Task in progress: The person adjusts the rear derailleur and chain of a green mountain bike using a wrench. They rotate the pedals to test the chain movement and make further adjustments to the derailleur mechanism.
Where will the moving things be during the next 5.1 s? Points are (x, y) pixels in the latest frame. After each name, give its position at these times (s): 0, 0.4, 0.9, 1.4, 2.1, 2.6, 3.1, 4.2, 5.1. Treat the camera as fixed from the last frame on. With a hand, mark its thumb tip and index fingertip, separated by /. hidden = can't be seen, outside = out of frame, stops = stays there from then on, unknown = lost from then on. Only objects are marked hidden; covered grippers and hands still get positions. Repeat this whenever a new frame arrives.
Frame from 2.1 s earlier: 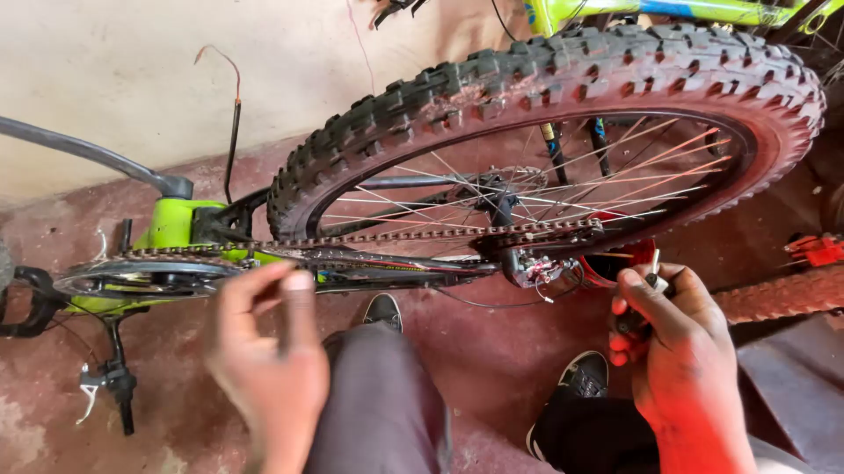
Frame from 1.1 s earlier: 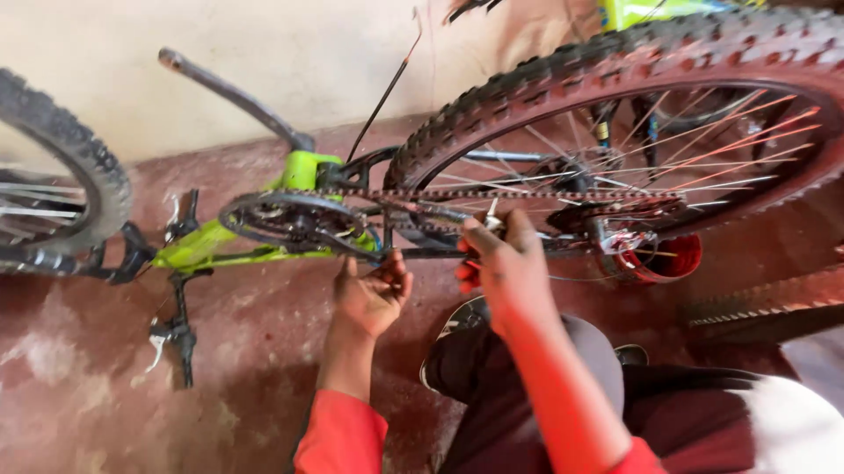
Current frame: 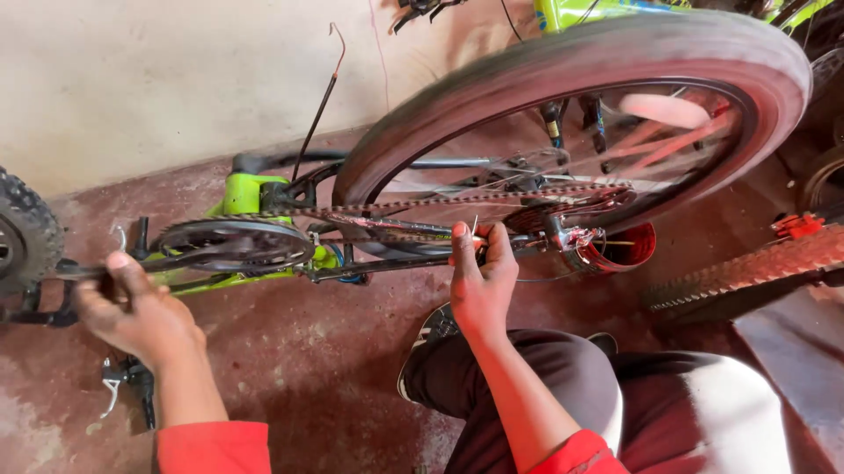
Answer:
small folding hex wrench tool: (475, 241) (473, 233) (481, 234) (479, 232) (485, 236) (483, 232) (480, 229) (640, 268) (643, 266)
black crank and chainrings: (235, 246) (232, 250) (232, 245) (227, 246) (232, 247) (229, 242) (223, 245) (264, 241) (239, 298)
left hand: (112, 254)/(113, 269) (371, 258)/(341, 217) (97, 271)/(91, 257) (334, 291)/(328, 267) (340, 285)/(339, 268) (296, 252)/(306, 234) (124, 276)/(125, 289) (331, 271)/(358, 265) (284, 316)/(320, 301)
right hand: (460, 231)/(463, 241) (456, 217)/(456, 232) (467, 216)/(465, 234) (465, 214)/(461, 233) (474, 215)/(469, 231) (468, 212)/(465, 229) (470, 217)/(468, 237) (612, 255)/(623, 251) (609, 257)/(616, 255)

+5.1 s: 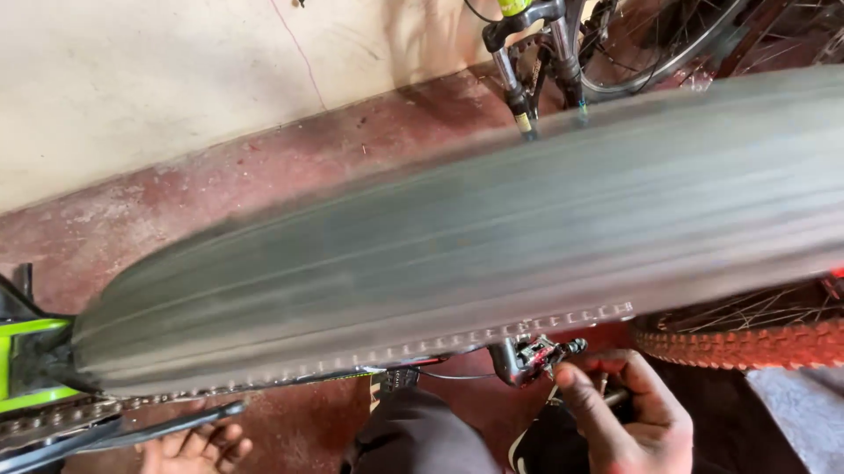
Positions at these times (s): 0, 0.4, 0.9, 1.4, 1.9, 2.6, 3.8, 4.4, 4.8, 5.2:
small folding hex wrench tool: (612, 398) (584, 401) (649, 441) outside outside (566, 413) (512, 387) (520, 411) (537, 401) (533, 401)
black crank and chainrings: (46, 445) (4, 460) outside outside outside (41, 435) outside (63, 411) outside outside
left hand: (141, 437)/(198, 404) (228, 439)/(238, 392) (112, 416)/(143, 384) (196, 405)/(207, 390) (189, 408)/(183, 378) (215, 423)/(248, 379) (191, 406)/(230, 395) outside/(11, 460) outside (183, 427)/(183, 400)
right hand: (563, 378)/(574, 371) (530, 394)/(538, 377) (572, 425)/(589, 385) outside outside/(500, 450) (515, 378)/(548, 350) (478, 353)/(503, 357) (495, 384)/(501, 372) (514, 376)/(511, 361) (508, 377)/(508, 349)

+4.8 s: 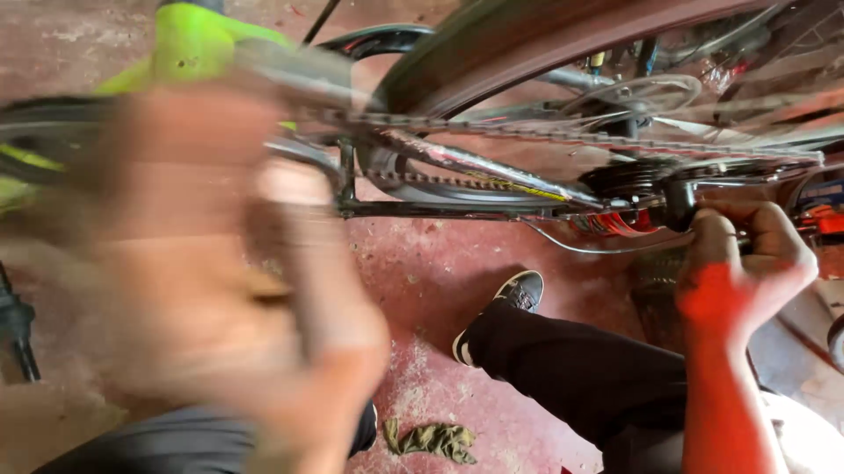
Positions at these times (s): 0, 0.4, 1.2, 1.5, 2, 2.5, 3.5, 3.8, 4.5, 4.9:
small folding hex wrench tool: (741, 242) (742, 240) (773, 187) (739, 169) (709, 166) (559, 244) (572, 220) (577, 213) (566, 220) (559, 226)
black crank and chainrings: hidden (159, 129) (135, 68) (131, 63) (117, 70) (106, 48) stops
left hand: (280, 193)/(248, 115) (361, 204)/(363, 175) (191, 188)/(206, 163) (196, 184)/(205, 166) (208, 182)/(206, 169) (426, 215)/(411, 171) (428, 176)/(432, 175) (471, 192)/(457, 170) (471, 181)/(472, 169) (480, 180)/(475, 190)
right hand: (717, 219)/(709, 207) (712, 218)/(717, 192) (716, 155)/(747, 152) (678, 171)/(744, 143) (680, 178)/(717, 129) (547, 241)/(559, 217) (556, 215)/(564, 207) (570, 210)/(573, 201) (555, 218)/(574, 203) (544, 225)/(564, 196)

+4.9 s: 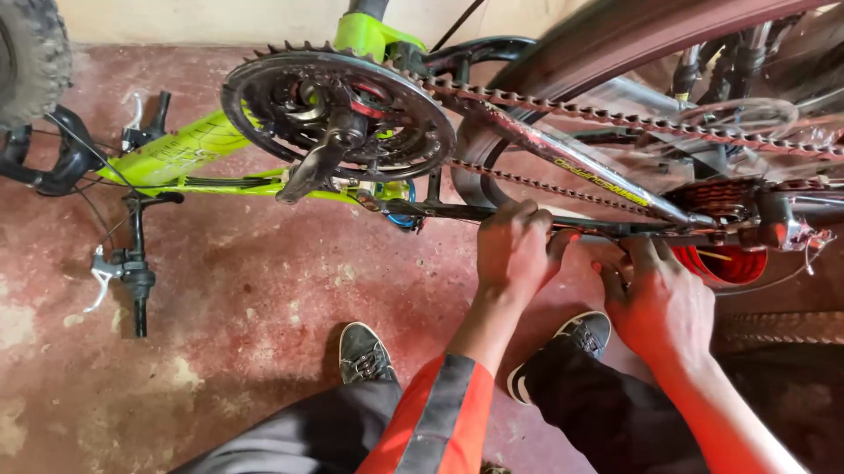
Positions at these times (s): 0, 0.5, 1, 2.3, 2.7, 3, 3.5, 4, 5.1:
small folding hex wrench tool: (625, 273) hidden hidden (562, 272) (471, 255) (447, 253) (425, 274) (423, 273) (421, 268)
left hand: (551, 226)/(545, 234) (554, 236)/(547, 247) (571, 239)/(550, 247) (547, 242)/(565, 212) (456, 248)/(468, 230) (419, 256)/(430, 231) (415, 288)/(422, 287) (414, 284)/(417, 289) (408, 283)/(413, 286)
right hand: (610, 270)/(630, 245) (600, 250)/(619, 248) (600, 250)/(621, 248) (554, 293)/(558, 267) (467, 266)/(473, 242) (437, 254)/(443, 233) (415, 287)/(413, 264) stops

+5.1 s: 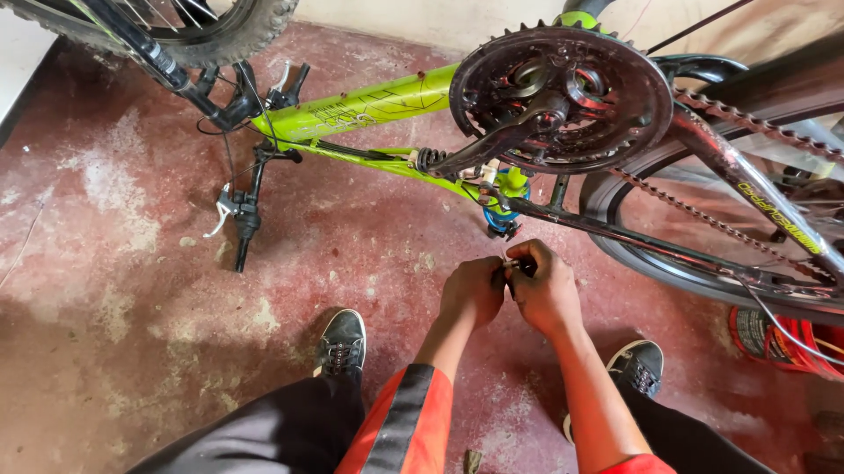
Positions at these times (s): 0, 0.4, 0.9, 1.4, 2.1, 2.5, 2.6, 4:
green mountain bike: (501, 105) (501, 105) (501, 105) (501, 105) (499, 109) (514, 84) (515, 77) (484, 61)
small folding hex wrench tool: (520, 266) (467, 249) (396, 244) (388, 266) (364, 286) stops
black crank and chainrings: (561, 100) (561, 100) (561, 100) (561, 100) (561, 100) (532, 78) (539, 70) (524, 82)
left hand: (500, 278)/(501, 283) (444, 259)/(450, 261) (329, 236)/(333, 240) (379, 247)/(388, 253) (399, 139)/(393, 99) (413, 109)/(415, 75) (418, 101)/(421, 74) (348, 178)/(333, 148)
right hand: (507, 278)/(508, 260) (456, 254)/(457, 236) (387, 251)/(387, 233) (386, 274)/(389, 260) (385, 98)/(385, 87) (399, 72)/(405, 74) (402, 73)/(409, 69) (400, 95)/(449, 48)

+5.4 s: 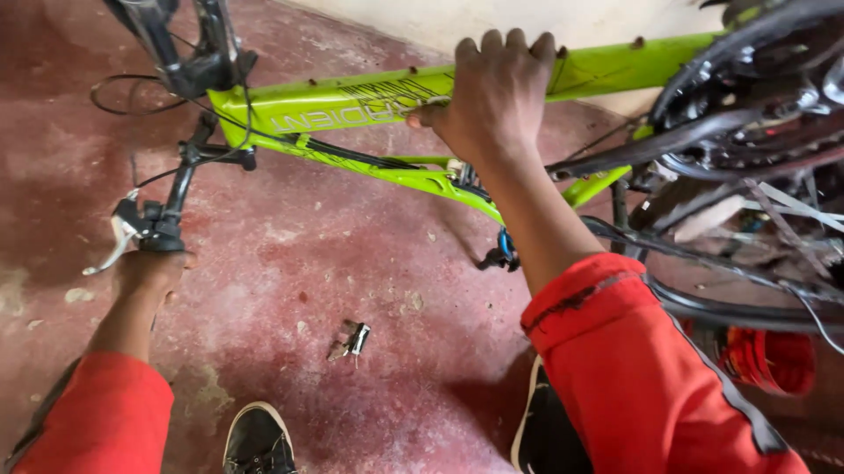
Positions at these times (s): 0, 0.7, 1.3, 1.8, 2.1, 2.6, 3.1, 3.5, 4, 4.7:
green mountain bike: (574, 76) (574, 80) (575, 76) (575, 76) (571, 76) (573, 86) (569, 86) (558, 93) (530, 87) (472, 69)
black crank and chainrings: (765, 92) (777, 101) (780, 102) (777, 99) (778, 101) (790, 101) (815, 96) (786, 110) (749, 108) (675, 87)
left hand: (190, 258)/(170, 257) (193, 267)/(158, 274) (197, 263)/(144, 274) (187, 250)/(137, 245) (197, 258)/(170, 259) (182, 258)/(104, 265) (468, 144)/(463, 70) (436, 124)/(439, 66) (514, 122)/(529, 63) (559, 66)/(568, 59)
right hand: (405, 114)/(471, 61) (397, 124)/(459, 71) (396, 122)/(456, 70) (398, 120)/(457, 69) (401, 118)/(460, 67) (403, 121)/(467, 73) (446, 95)/(458, 65) (476, 108)/(475, 52) (648, 399)/(619, 377) (723, 315)/(758, 289)

